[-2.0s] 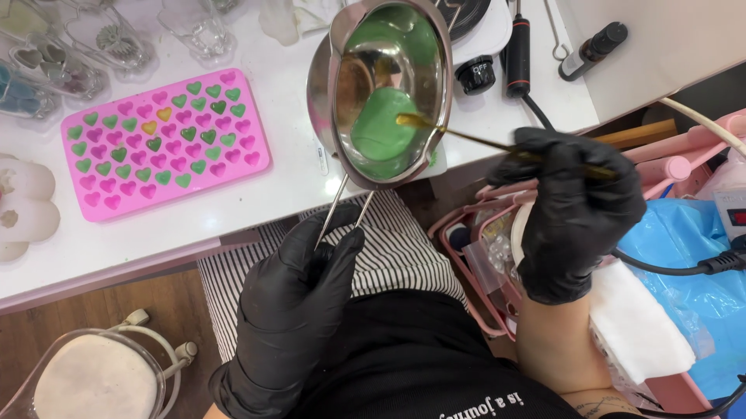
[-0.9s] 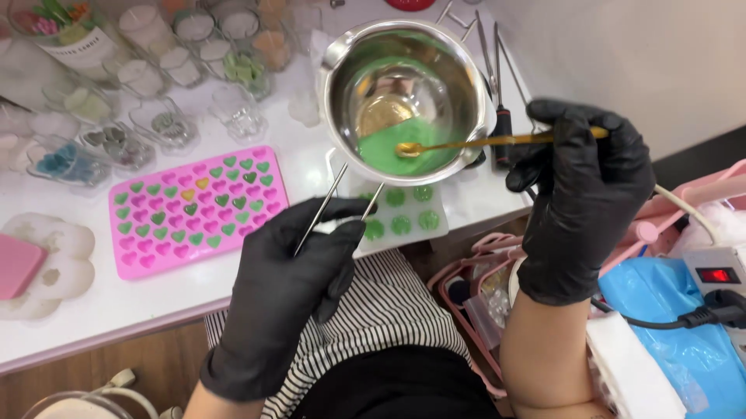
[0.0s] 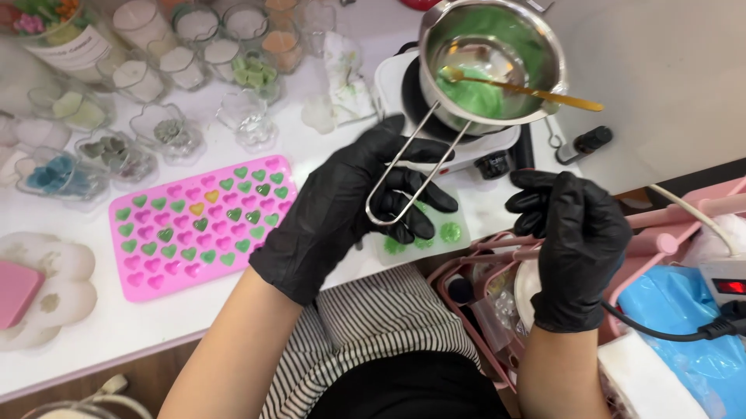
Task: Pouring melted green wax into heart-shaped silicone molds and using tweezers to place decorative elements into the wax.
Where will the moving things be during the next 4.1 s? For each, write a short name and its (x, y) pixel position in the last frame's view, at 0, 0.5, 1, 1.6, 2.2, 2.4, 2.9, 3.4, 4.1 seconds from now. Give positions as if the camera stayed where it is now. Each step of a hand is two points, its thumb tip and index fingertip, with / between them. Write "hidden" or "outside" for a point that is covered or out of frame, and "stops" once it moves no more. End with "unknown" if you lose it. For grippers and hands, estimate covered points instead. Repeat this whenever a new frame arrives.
curved metal tweezers: hidden hidden (374, 307) (339, 257) (285, 199) (299, 199) (301, 201) (284, 210) (340, 178)
left hand: (393, 122)/(446, 154) (346, 173)/(335, 174) (353, 273)/(365, 269) (222, 308)/(222, 289) (193, 305)/(179, 285) stops
right hand: (567, 187)/(540, 185) (605, 162)/(593, 157) (471, 272)/(456, 262) (315, 289)/(313, 260) (275, 203)/(280, 182) (292, 205)/(282, 187) (288, 204)/(297, 188) (270, 213)/(270, 195) (331, 172)/(338, 169)

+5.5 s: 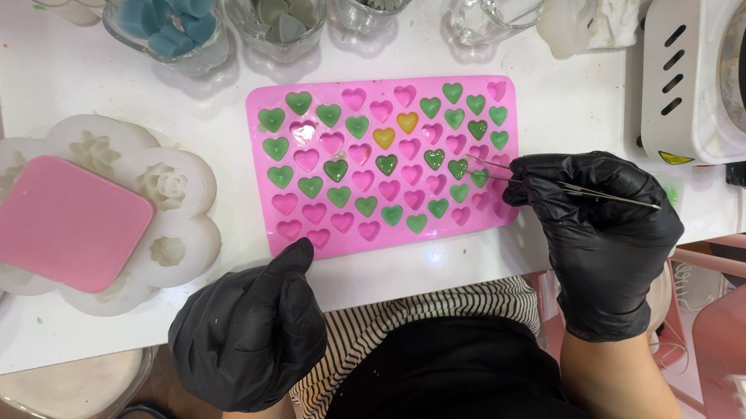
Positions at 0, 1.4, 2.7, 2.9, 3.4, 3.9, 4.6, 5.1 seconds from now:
curved metal tweezers: (565, 185) (565, 175) (563, 187) (564, 189) (583, 217) (650, 371) (653, 267) (649, 257)
left hand: (291, 267)/(295, 247) (290, 270)/(294, 250) (293, 264)/(297, 239) (297, 263)/(298, 240) (290, 257)/(288, 246) (226, 338)/(238, 364) (551, 269)/(579, 253) (544, 268)/(573, 252)
right hand: (529, 177)/(548, 159) (528, 167)/(555, 151) (525, 175)/(557, 163) (523, 175)/(545, 167) (525, 188)/(560, 180) (611, 334)/(621, 323) (626, 253)/(655, 240) (626, 244)/(647, 241)

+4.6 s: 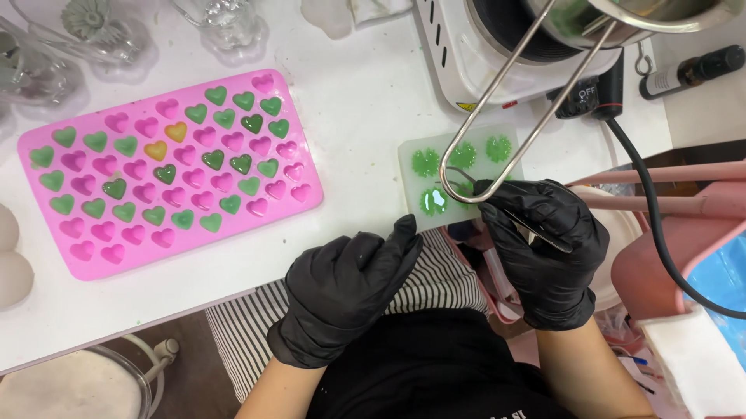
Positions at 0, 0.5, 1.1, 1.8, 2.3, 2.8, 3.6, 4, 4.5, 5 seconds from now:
curved metal tweezers: (511, 215) (506, 207) (510, 202) (521, 193) (591, 305) (523, 321) (392, 305) (286, 262) (183, 176) (176, 171)
left hand: (405, 240)/(405, 216) (402, 240)/(404, 216) (400, 240)/(403, 214) (398, 242)/(404, 216) (456, 303)/(452, 253) (437, 314)/(434, 289) (188, 316)/(132, 352) (135, 295)/(94, 289) (147, 294)/(100, 279) (153, 289)/(102, 277)
right hand: (489, 209)/(499, 189) (487, 200)/(497, 192) (492, 204)/(502, 189) (496, 198)/(523, 179) (553, 278)/(562, 260) (499, 322)/(497, 297) (369, 302)/(369, 279) (285, 262)/(270, 233) (179, 174)/(170, 154) (163, 166)/(165, 150)

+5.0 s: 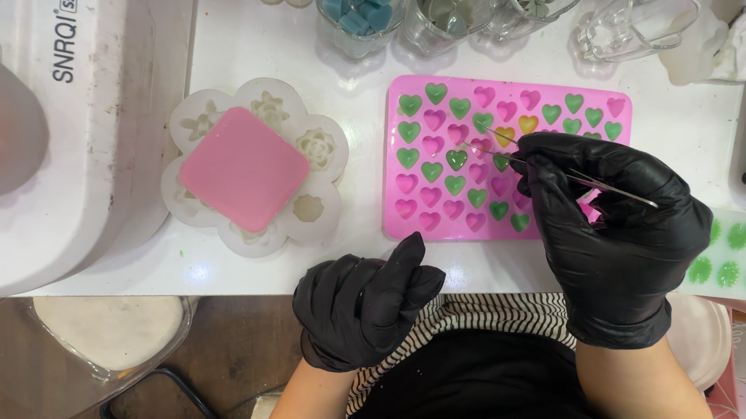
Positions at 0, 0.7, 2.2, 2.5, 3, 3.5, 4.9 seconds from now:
curved metal tweezers: (565, 173) (560, 175) (569, 202) (605, 220) (548, 190) (557, 189) (639, 168)
left hand: (431, 261)/(410, 238) (425, 258)/(409, 237) (426, 263)/(411, 243) (453, 256)/(432, 243) (415, 250)/(403, 245) (412, 247)/(403, 238) outside
right hand: (536, 160)/(569, 150) (529, 170)/(558, 142) (549, 202)/(593, 187) (572, 213)/(600, 209) (529, 207)/(555, 203) (543, 215)/(558, 194) (673, 366)/outside

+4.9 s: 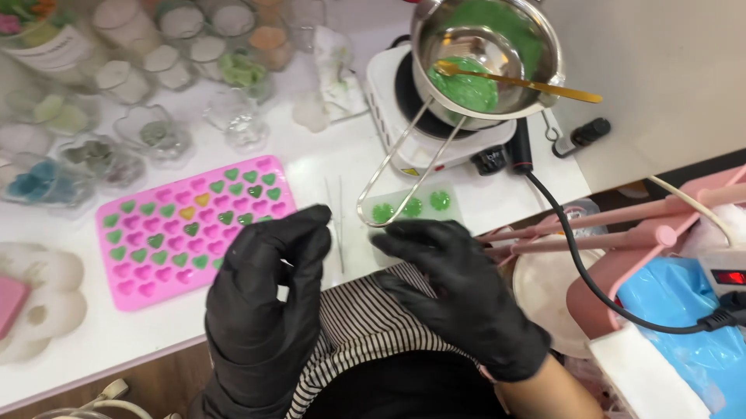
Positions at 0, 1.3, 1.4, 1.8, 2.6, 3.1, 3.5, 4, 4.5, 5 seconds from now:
small white six-cavity silicone mold: (414, 219) (416, 198) (416, 200) (409, 212) (309, 297) outside outside outside outside outside
left hand: (324, 241)/(313, 221) (414, 248)/(397, 150) (416, 248)/(398, 150) (405, 264)/(381, 157) (326, 341)/(254, 248) outside outside outside outside outside
right hand: (383, 291)/(381, 233) (453, 231)/(455, 171) (453, 232)/(454, 171) (446, 239)/(448, 176) (374, 292)/(353, 225) (231, 375)/(171, 317) outside outside outside outside

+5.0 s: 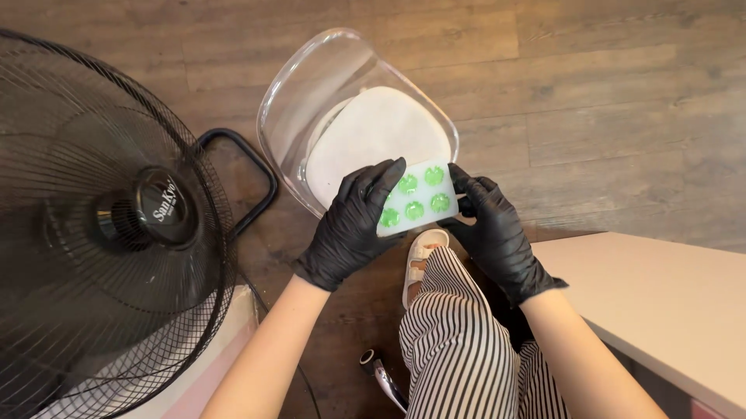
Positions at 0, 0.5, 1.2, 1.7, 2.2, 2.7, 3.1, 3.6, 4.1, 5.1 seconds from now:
small white six-cavity silicone mold: (411, 197) (354, 151) (341, 127) (337, 125) (327, 146) (344, 154) (344, 154) (344, 154) hidden hidden
left hand: (405, 229)/(401, 162) (360, 195)/(347, 137) (356, 173)/(331, 123) (357, 168)/(324, 120) (352, 193)/(312, 139) (339, 234)/(293, 202) (353, 231)/(343, 212) outside outside outside
right hand: (442, 221)/(449, 169) (390, 183)/(389, 138) (378, 157)/(369, 118) (376, 155)/(366, 118) (404, 202)/(404, 172) (459, 306)/(467, 278) outside outside outside outside

